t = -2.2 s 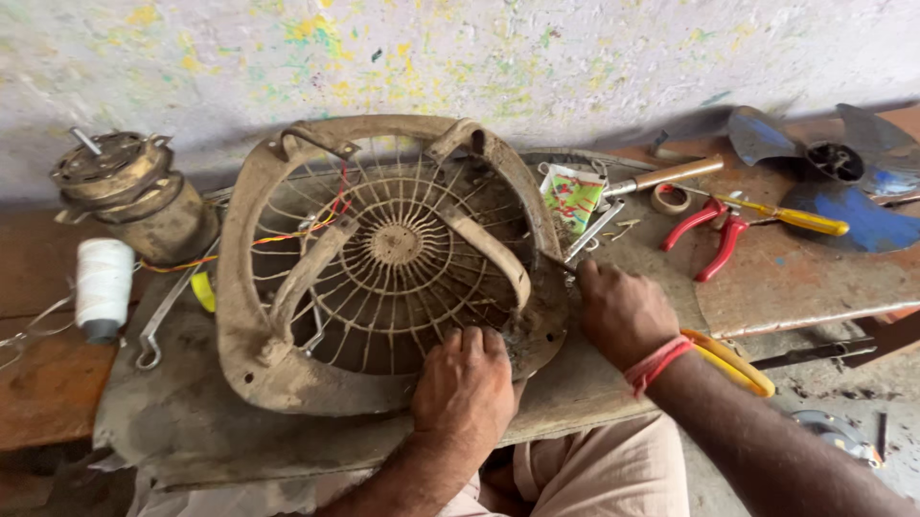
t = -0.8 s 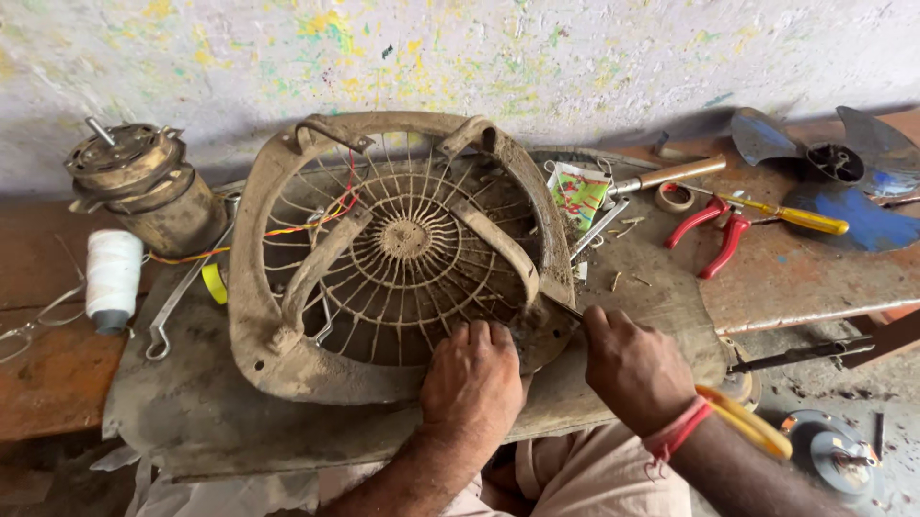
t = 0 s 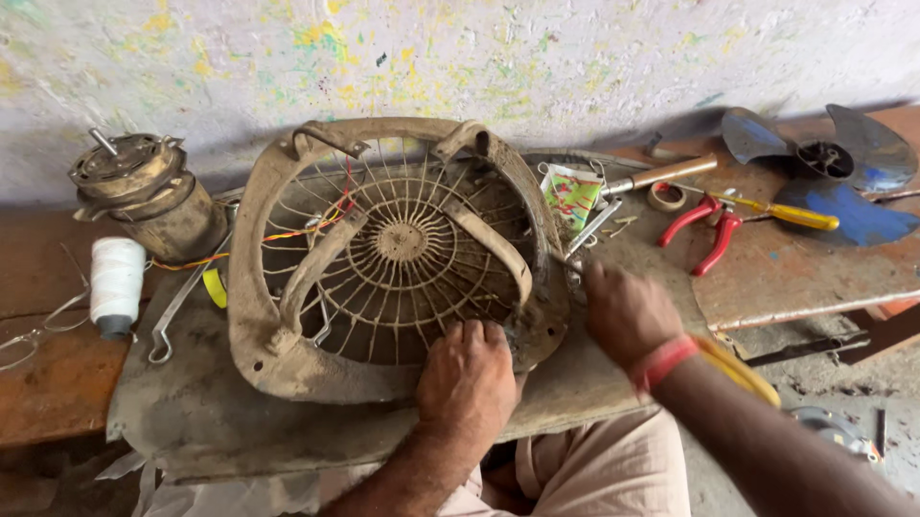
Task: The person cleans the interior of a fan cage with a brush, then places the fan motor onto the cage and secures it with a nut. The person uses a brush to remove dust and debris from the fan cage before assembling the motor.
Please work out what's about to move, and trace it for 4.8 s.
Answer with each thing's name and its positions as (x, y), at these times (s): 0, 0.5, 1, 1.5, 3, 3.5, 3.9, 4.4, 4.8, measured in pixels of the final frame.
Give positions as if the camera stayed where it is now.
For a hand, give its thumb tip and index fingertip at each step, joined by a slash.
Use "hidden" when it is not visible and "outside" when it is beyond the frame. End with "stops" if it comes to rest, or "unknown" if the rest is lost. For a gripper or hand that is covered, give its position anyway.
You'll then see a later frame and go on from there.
dusty fan cage: (398, 257) (399, 255) (401, 258) (396, 259) (391, 133) (398, 198) (401, 237) (405, 277) (396, 287)
yellow-handled scissors: (704, 352) (694, 315) (686, 295) (665, 274) (717, 286) (717, 288) (716, 290) (714, 285) (706, 287)
left hand: (523, 381)/(482, 333) (525, 380)/(484, 331) (524, 381)/(485, 331) (521, 382)/(477, 337) (305, 64)/(288, 56) unknown
right hand: (594, 300)/(594, 283) (594, 264)/(593, 261) (588, 251)/(588, 251) (571, 232)/(574, 230) (620, 242)/(630, 232) (620, 239)/(632, 234) (624, 236)/(635, 231) (624, 230)/(637, 224) (619, 231)/(629, 227)

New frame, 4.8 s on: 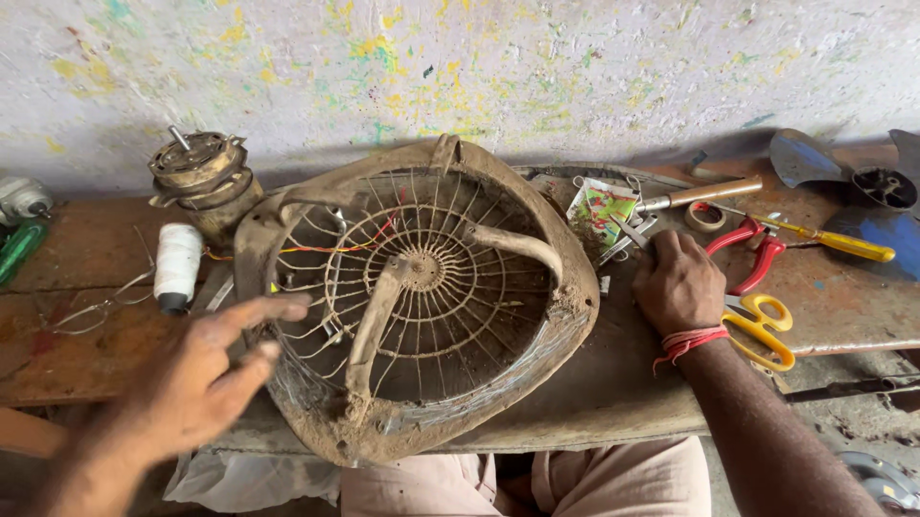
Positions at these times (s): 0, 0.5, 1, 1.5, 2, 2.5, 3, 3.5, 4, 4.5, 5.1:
dusty fan cage: (417, 287) (416, 282) (401, 261) (398, 267) (397, 267) (395, 264) (395, 266) (389, 255) (380, 260) stops
yellow-handled scissors: (730, 313) (734, 308) (733, 301) (705, 331) (697, 277) (693, 276) (709, 296) (705, 305) (676, 235) (662, 195) (665, 228)
left hand: (290, 366)/(294, 304) (352, 383)/(334, 362) (283, 303)/(256, 237) (464, 417)/(439, 345) (464, 423)/(437, 355) (463, 420)/(434, 354) (465, 427)/(439, 354) (507, 160)/(499, 164) (504, 163)/(494, 173) stops
right hand: (644, 250)/(654, 246) (639, 252)/(650, 248) (634, 260)/(638, 244) (586, 309)/(578, 297) (580, 239)/(588, 249) (580, 236)/(582, 238) (594, 262)/(593, 261) (591, 259)/(588, 252) (568, 209)/(571, 215) (552, 177)/(552, 181) (561, 198)/(568, 199)

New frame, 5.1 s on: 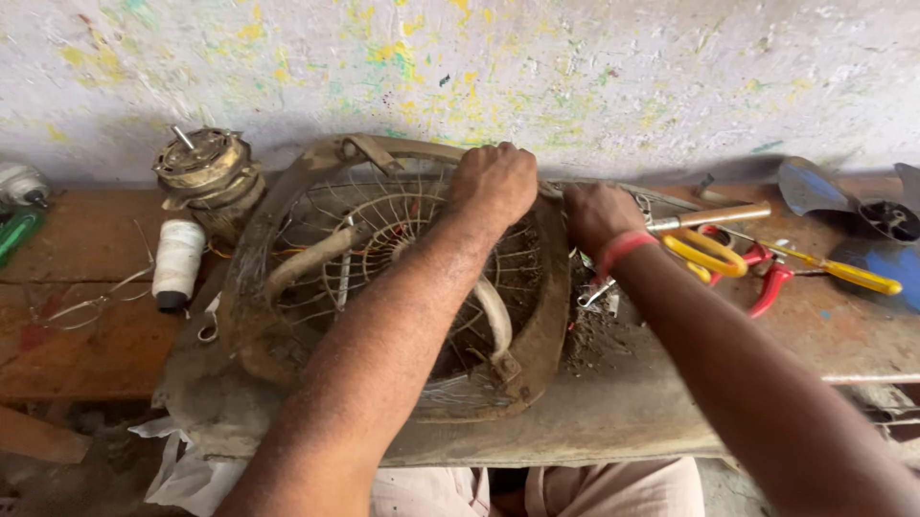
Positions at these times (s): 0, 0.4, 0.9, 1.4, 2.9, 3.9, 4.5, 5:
yellow-handled scissors: (676, 246) (685, 244) (728, 314) (732, 333) (708, 435) (719, 303) (719, 303) (695, 271)
right hand: (572, 212)/(578, 214) (578, 227)/(580, 220) (605, 300)/(598, 290) (614, 307)/(607, 296) (579, 377)/(573, 369) (593, 269)/(594, 271) (594, 274)/(595, 273) (589, 234)/(588, 238)

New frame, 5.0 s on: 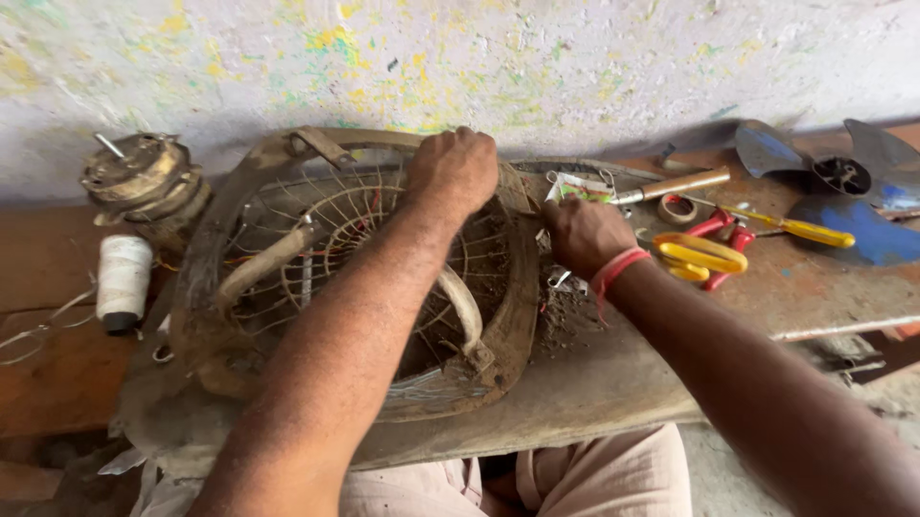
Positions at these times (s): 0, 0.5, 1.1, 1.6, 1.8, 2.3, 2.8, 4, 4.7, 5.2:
yellow-handled scissors: (666, 248) (679, 276) (683, 273) (659, 243) (667, 265) (674, 283) (647, 247) (663, 262) (679, 275) (602, 134)
right hand: (559, 219)/(559, 224) (561, 248)/(561, 245) (565, 244)/(562, 243) (544, 220)/(550, 223) (554, 244)/(544, 234) (558, 267)/(553, 255) (518, 271)/(530, 250) (540, 253)/(542, 246) (559, 268)/(539, 248) (507, 184)/(524, 180)

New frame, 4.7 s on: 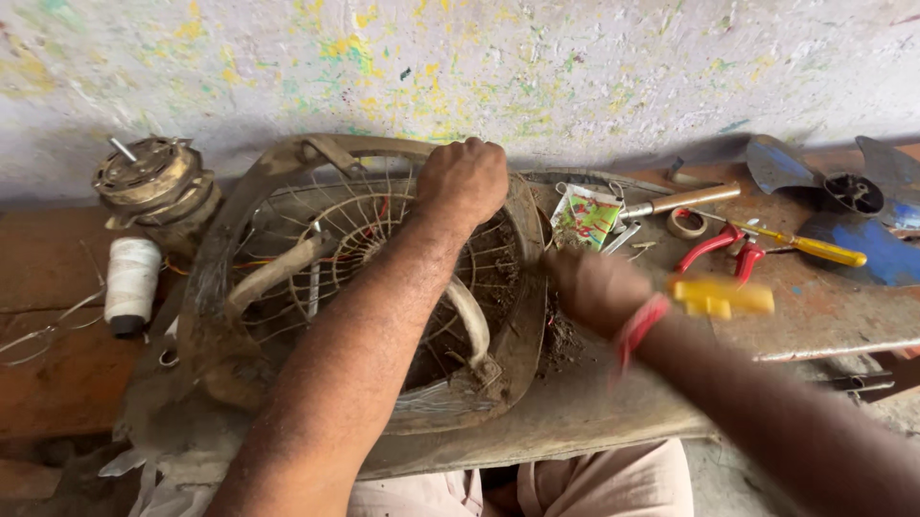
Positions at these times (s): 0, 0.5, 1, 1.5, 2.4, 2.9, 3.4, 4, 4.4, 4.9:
yellow-handled scissors: (681, 292) (606, 147) (605, 154) (625, 250) (602, 194) (615, 253) (662, 346) (706, 353) (699, 352) (695, 360)
right hand: (561, 281)/(541, 260) (510, 195)/(527, 190) (518, 207)/(534, 209) (527, 298)/(528, 302) (526, 248)/(543, 245) (513, 322)/(513, 312) (519, 342)/(530, 340) (566, 323)/(570, 322) (569, 311)/(573, 310) (583, 348)/(575, 314)

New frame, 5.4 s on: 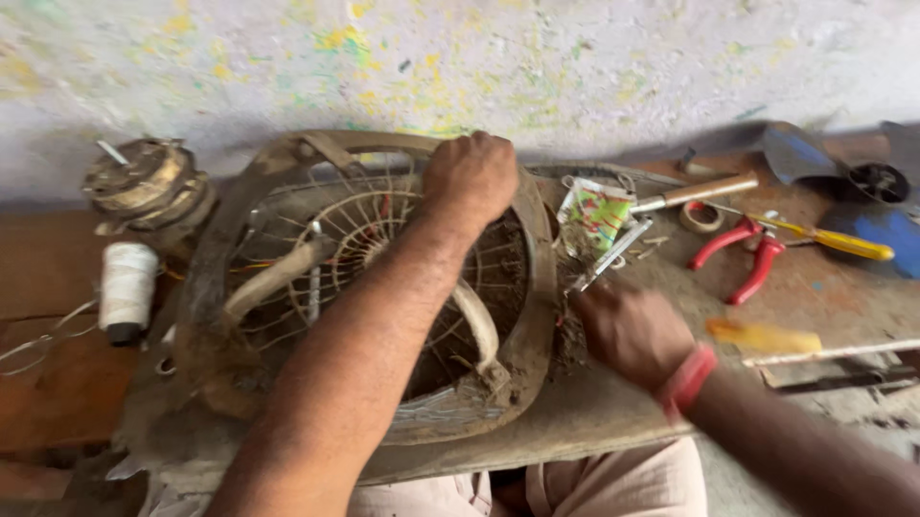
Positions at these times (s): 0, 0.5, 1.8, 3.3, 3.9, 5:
dusty fan cage: (364, 274) (368, 279) (367, 275) (375, 278) (372, 276) (402, 286)
yellow-handled scissors: (714, 330) (708, 290) (682, 226) (693, 236) (700, 239) (764, 281)
left hand: (493, 173)/(486, 183) (500, 176)/(489, 182) (496, 172)/(486, 183) (500, 175)/(491, 182) (498, 175)/(487, 185) (305, 289)/(275, 283)
right hand: (594, 318)/(576, 297) (594, 264)/(580, 251) (573, 210)/(566, 212) (576, 208)/(577, 217) (584, 238)/(586, 227) (669, 245)/(668, 222)

